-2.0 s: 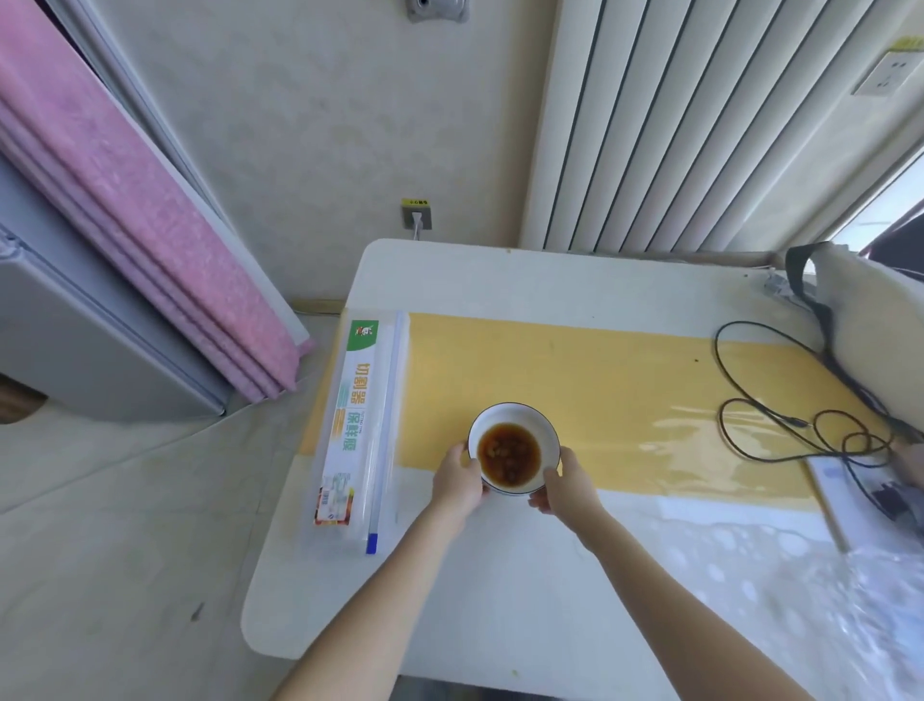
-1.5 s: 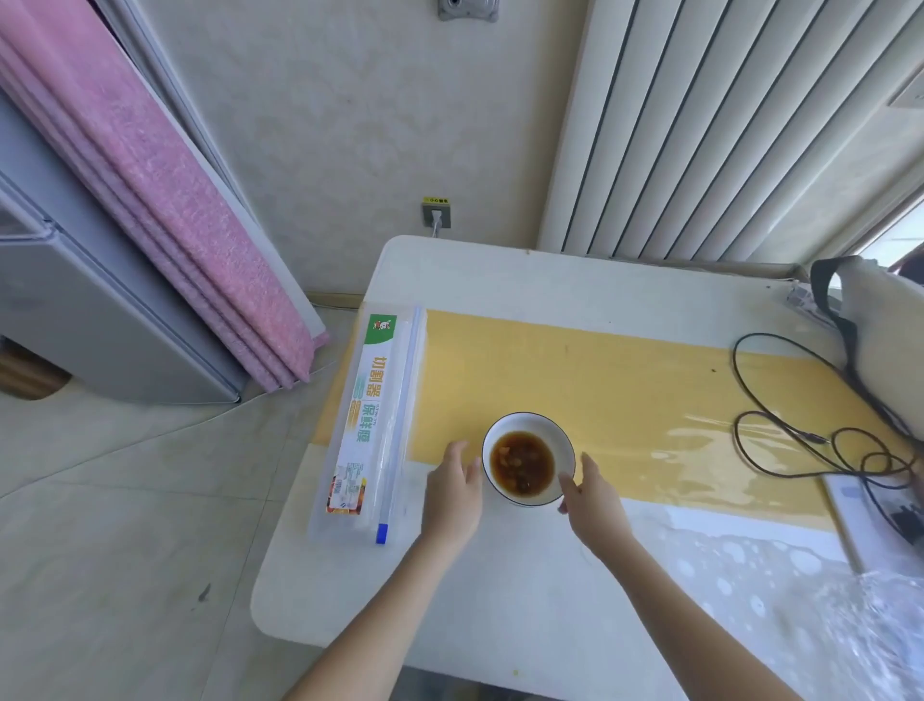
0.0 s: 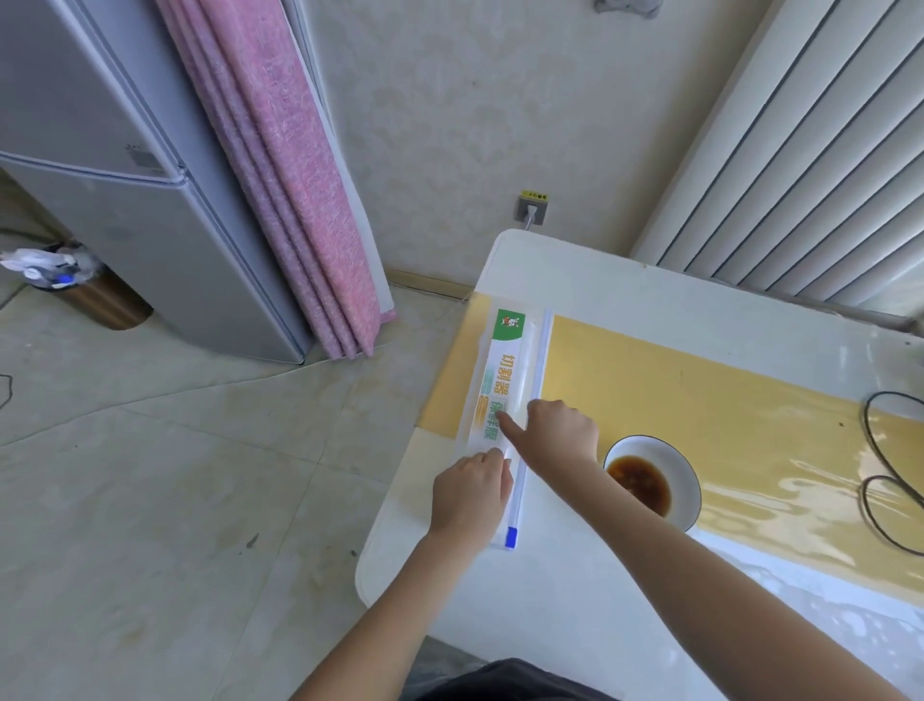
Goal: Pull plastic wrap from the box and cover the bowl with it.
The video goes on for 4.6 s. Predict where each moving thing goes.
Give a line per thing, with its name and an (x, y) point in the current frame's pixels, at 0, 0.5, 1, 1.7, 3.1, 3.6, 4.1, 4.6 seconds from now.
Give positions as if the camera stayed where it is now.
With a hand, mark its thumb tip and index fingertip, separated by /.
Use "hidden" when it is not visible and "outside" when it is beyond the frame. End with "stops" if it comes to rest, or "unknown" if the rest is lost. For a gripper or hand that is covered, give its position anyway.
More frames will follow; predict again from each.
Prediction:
plastic wrap box with slide cutter: (504, 397) (501, 395) (500, 403) (495, 395) (492, 417) stops
clear plastic wrap sheet: hidden hidden hidden hidden (517, 347) (568, 334) (609, 297) (726, 363)
left hand: (496, 482)/(490, 486) (513, 460)/(499, 492) (510, 454)/(506, 476) (505, 428)/(502, 457) (516, 302)/(491, 349) (571, 283)/(547, 342) (609, 239)/(578, 282) (895, 389)/(886, 442)
right hand: (501, 408)/(537, 429) (514, 411)/(532, 427) (527, 407)/(546, 423) (520, 358)/(520, 378) (571, 209)/(584, 267) (614, 184)/(629, 244) (657, 142)/(675, 219) (866, 318)/(806, 298)

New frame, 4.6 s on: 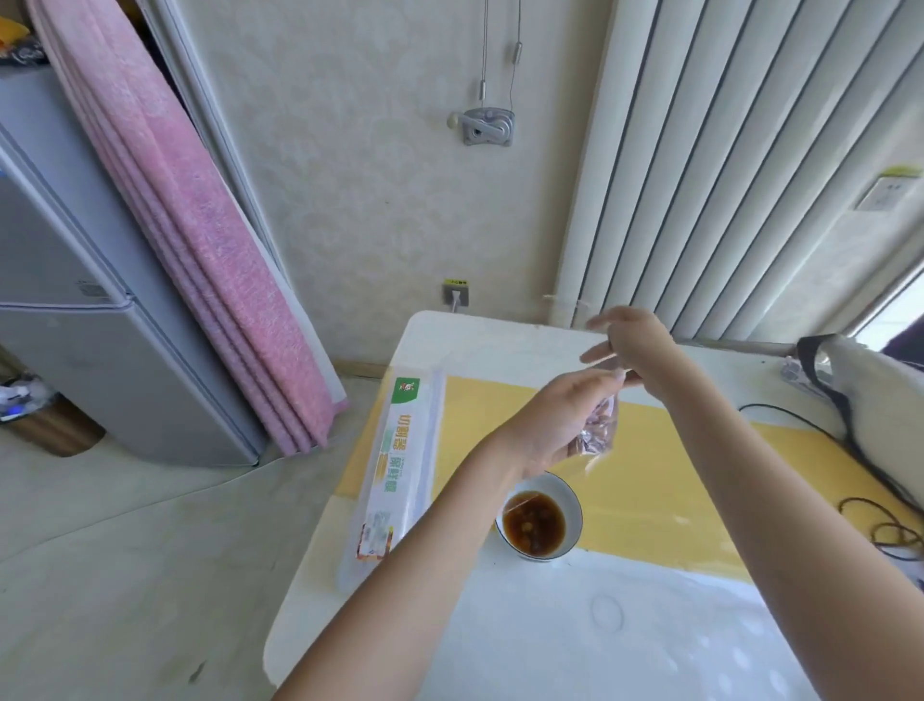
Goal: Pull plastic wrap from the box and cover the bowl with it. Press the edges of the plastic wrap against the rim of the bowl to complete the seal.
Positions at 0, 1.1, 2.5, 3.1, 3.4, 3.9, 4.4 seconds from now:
clear plastic wrap sheet: (527, 383) (537, 482) (511, 508) (511, 510) (512, 506) (504, 495) (503, 502)
left hand: (615, 380)/(622, 421) (661, 509)/(649, 531) (605, 553)/(601, 569) (601, 569)/(603, 569) unknown
right hand: (624, 336)/(587, 328) (630, 458)/(608, 448) (612, 488)/(609, 476) (617, 460)/(622, 453) (528, 475)/(512, 457) (528, 481)/(514, 459) (548, 468)/(553, 450)

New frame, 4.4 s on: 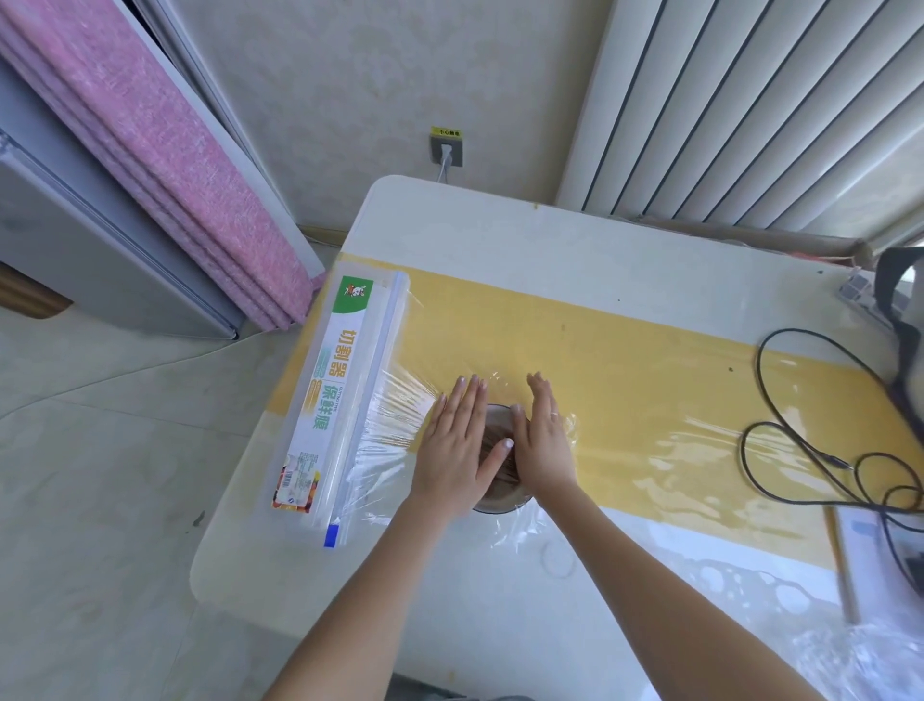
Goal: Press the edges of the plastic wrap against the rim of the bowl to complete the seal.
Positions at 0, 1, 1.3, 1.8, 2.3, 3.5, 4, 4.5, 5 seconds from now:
white bowl of brown sauce: (497, 457) (500, 453) (498, 459) (511, 449) (512, 431) (500, 417) (517, 433) (522, 433) (515, 426)
clear plastic wrap sheet: (455, 441) (443, 419) (444, 423) (446, 416) (449, 409) stops
left hand: (508, 431)/(478, 391) (487, 511)/(534, 401) (490, 517)/(547, 413) (514, 509)/(556, 396) (523, 493)/(542, 378) (511, 476)/(521, 360) (521, 495)/(542, 380) (532, 496)/(548, 377) (520, 487)/(540, 371)
right hand: (515, 406)/(526, 380) (513, 410)/(495, 403) (531, 425)/(518, 420) (533, 419)/(501, 417) (550, 449)/(510, 471) (541, 446)/(532, 468) (516, 452)/(527, 458) (501, 424)/(492, 392) (553, 408)/(509, 429)

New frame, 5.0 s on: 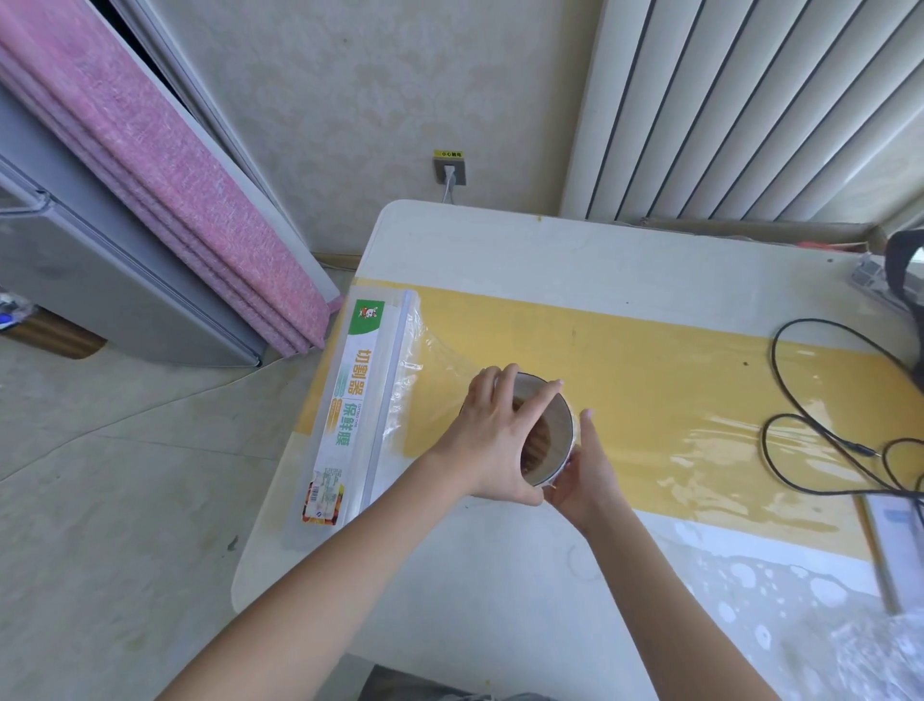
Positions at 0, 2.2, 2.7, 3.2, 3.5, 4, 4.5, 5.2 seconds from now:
white bowl of brown sauce: (531, 431) (522, 436) (523, 429) (510, 415) (515, 425) (507, 434) (488, 403) (444, 389)
clear plastic wrap sheet: (465, 412) (455, 412) (454, 408) (452, 403) (458, 407) (481, 432) (476, 415) (440, 407)
left hand: (541, 490)/(552, 377) (511, 496)/(557, 388) (520, 490)/(554, 379) (514, 470)/(536, 363) (522, 478)/(549, 369) (482, 406)/(464, 366) (422, 354)/(472, 367) (378, 346)/(427, 355)

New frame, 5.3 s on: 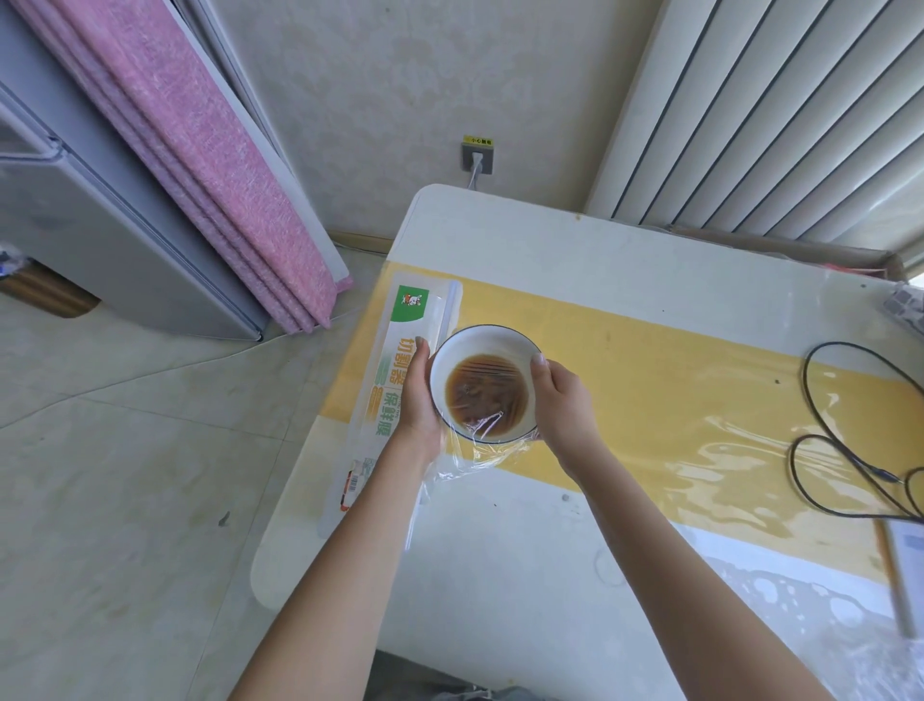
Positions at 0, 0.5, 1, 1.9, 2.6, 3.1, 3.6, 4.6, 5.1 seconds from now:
white bowl of brown sauce: (487, 383) (522, 399) (530, 401) (517, 404) (522, 396) (533, 399) (542, 413) (542, 426) (514, 414)
clear plastic wrap sheet: (481, 402) (508, 411) (517, 412) (507, 408) (512, 403) (519, 406) (527, 420) (528, 433) (503, 422)
left hand: (426, 337)/(471, 353) (443, 341)/(476, 349) (455, 353)/(474, 339) (535, 460)/(464, 358) (493, 449)/(436, 370) (518, 509)/(500, 513) (544, 496)/(540, 502) (487, 378)/(516, 369) (482, 347)/(487, 357)
right hand: (537, 352)/(527, 392) (571, 374)/(562, 418) (575, 373)/(561, 413) (561, 372)/(551, 408) (569, 374)/(544, 401) (581, 378)/(558, 415) (591, 390)/(572, 426) (588, 402)/(567, 426) (555, 385)/(532, 398)

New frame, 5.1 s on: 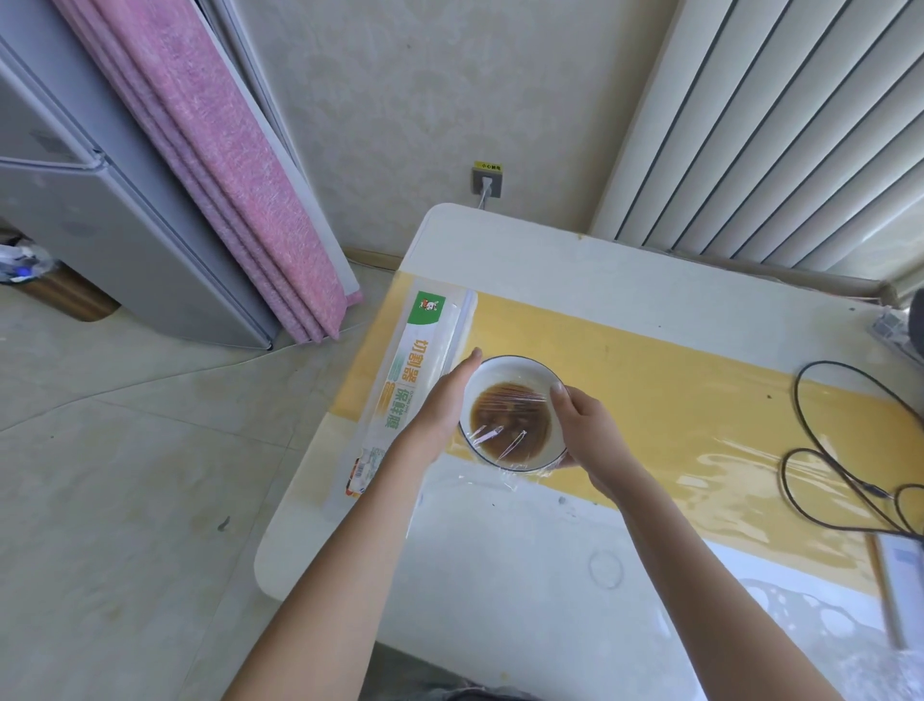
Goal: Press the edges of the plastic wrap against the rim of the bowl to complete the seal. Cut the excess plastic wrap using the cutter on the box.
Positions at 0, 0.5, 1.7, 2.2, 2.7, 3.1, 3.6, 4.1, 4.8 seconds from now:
white bowl of brown sauce: (514, 412) (518, 417) (536, 416) (538, 422) (534, 419) (541, 418) (542, 414) stops
left hand: (486, 346)/(490, 359) (499, 358)/(488, 373) (404, 550)/(385, 495) (402, 502)/(402, 481) (410, 472)/(409, 465) (417, 483)/(412, 476) (405, 469)/(408, 488) (414, 453)/(417, 473) (415, 495)/(416, 466)
right hand: (554, 385)/(532, 399) (555, 373)/(544, 410) (572, 385)/(557, 419) (578, 394)/(557, 423) (571, 389)/(558, 426) (579, 392)/(563, 426) (582, 391)/(562, 423) (581, 391)/(558, 419) (586, 388)/(566, 420)

